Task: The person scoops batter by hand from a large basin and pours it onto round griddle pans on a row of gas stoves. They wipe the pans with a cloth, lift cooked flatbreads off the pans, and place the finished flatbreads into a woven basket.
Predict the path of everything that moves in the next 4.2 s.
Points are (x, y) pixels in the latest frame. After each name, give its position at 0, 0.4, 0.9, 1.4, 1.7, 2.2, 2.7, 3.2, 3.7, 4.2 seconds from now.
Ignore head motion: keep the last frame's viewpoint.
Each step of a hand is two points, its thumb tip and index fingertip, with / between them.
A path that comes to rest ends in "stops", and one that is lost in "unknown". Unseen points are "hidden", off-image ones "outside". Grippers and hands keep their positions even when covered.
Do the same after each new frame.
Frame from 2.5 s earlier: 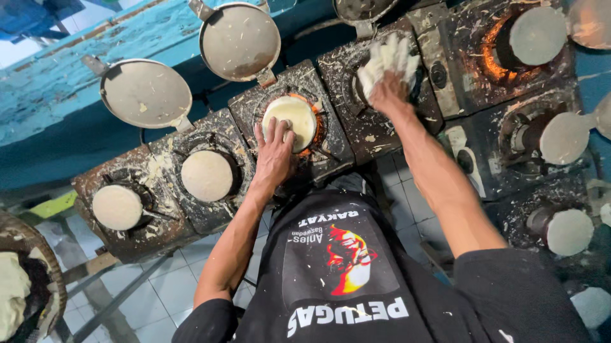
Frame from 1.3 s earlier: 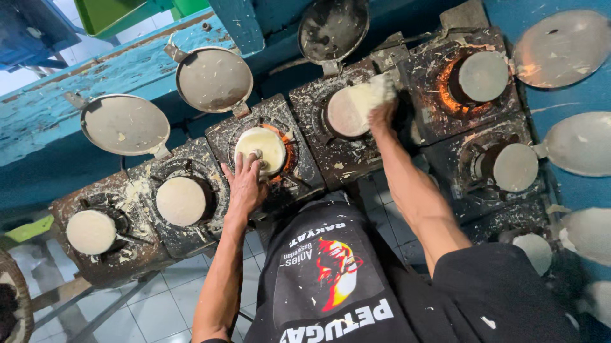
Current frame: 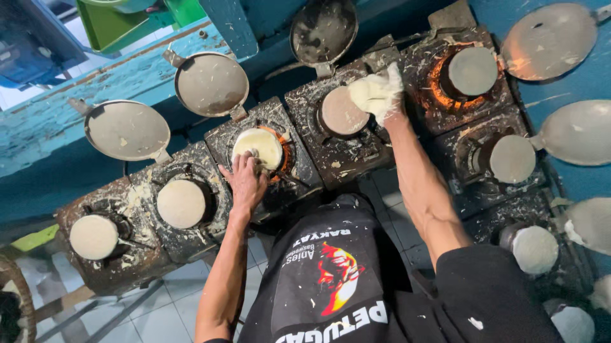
lump of white dough: (377, 94) (399, 115) (274, 158) (262, 153) (260, 145) (253, 153) (254, 151) (268, 138) (310, 134) (279, 192)
stack of thin pale flatbreads: (258, 151) (259, 150) (176, 157) (179, 201) (184, 200) (185, 200) (184, 200) (186, 199) (185, 200) (134, 188)
left hand: (263, 176)/(256, 159) (266, 183)/(260, 164) (175, 186)/(167, 173) (190, 228)/(185, 214) (192, 225)/(188, 211) (191, 229)/(189, 209) (192, 230)/(188, 213) (192, 235)/(189, 214) (190, 227)/(186, 215) (121, 201)/(120, 188)
right hand: (407, 57)/(369, 66) (419, 87)/(390, 88) (263, 166)/(257, 157) (257, 174)/(252, 159) (255, 160)/(245, 143) (243, 166)/(228, 145) (237, 152)/(241, 134) (259, 132)/(254, 133) (328, 110)/(302, 110) (275, 169)/(263, 170)

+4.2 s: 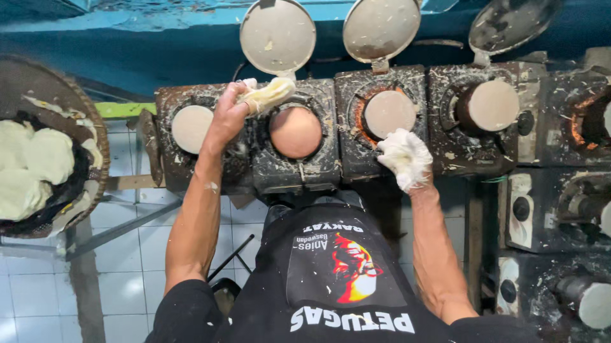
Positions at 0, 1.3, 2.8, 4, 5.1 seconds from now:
lump of white dough: (405, 157) (310, 124) (339, 110) (277, 152) (220, 146)
stack of thin pale flatbreads: (268, 95) (192, 125) (192, 124) (45, 141) (39, 159)
left hand: (253, 103)/(254, 90) (213, 154)/(206, 133) (233, 138)/(203, 125) (11, 152)/(34, 134) (105, 171)/(81, 152)
right hand: (416, 133)/(396, 130) (299, 130)/(309, 116) (350, 87)/(324, 93) (278, 125)/(264, 129) (214, 144)/(206, 130)

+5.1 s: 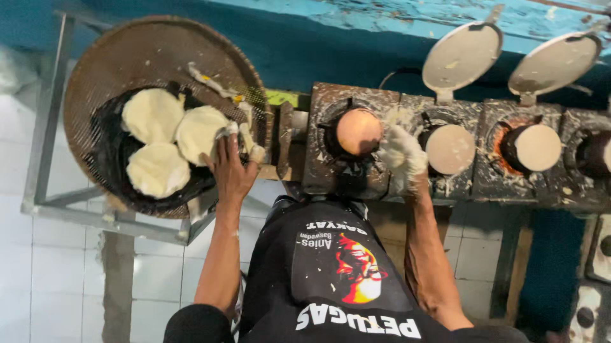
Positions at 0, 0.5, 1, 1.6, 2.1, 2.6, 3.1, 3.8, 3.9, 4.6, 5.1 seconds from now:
lump of white dough: (404, 154) (353, 134) (351, 141) (363, 126) (417, 117) (428, 141) (433, 146) (464, 251) (470, 285) outside outside
left hand: (253, 157)/(233, 133) (326, 166)/(330, 142) (324, 162)/(333, 139) (326, 163)/(336, 142) (325, 162)/(334, 144) (324, 158)/(333, 143) (321, 160)/(328, 144) (323, 228)/(322, 220) (332, 240)/(331, 232) (479, 278)/(478, 276) outside
right hand: (395, 151)/(392, 136) (341, 156)/(337, 135) (339, 141)/(340, 122) (347, 128)/(354, 110) (437, 105)/(415, 98) (452, 122)/(418, 114) (451, 138)/(432, 126) (473, 247)/(453, 235) (475, 283)/(458, 263) outside outside

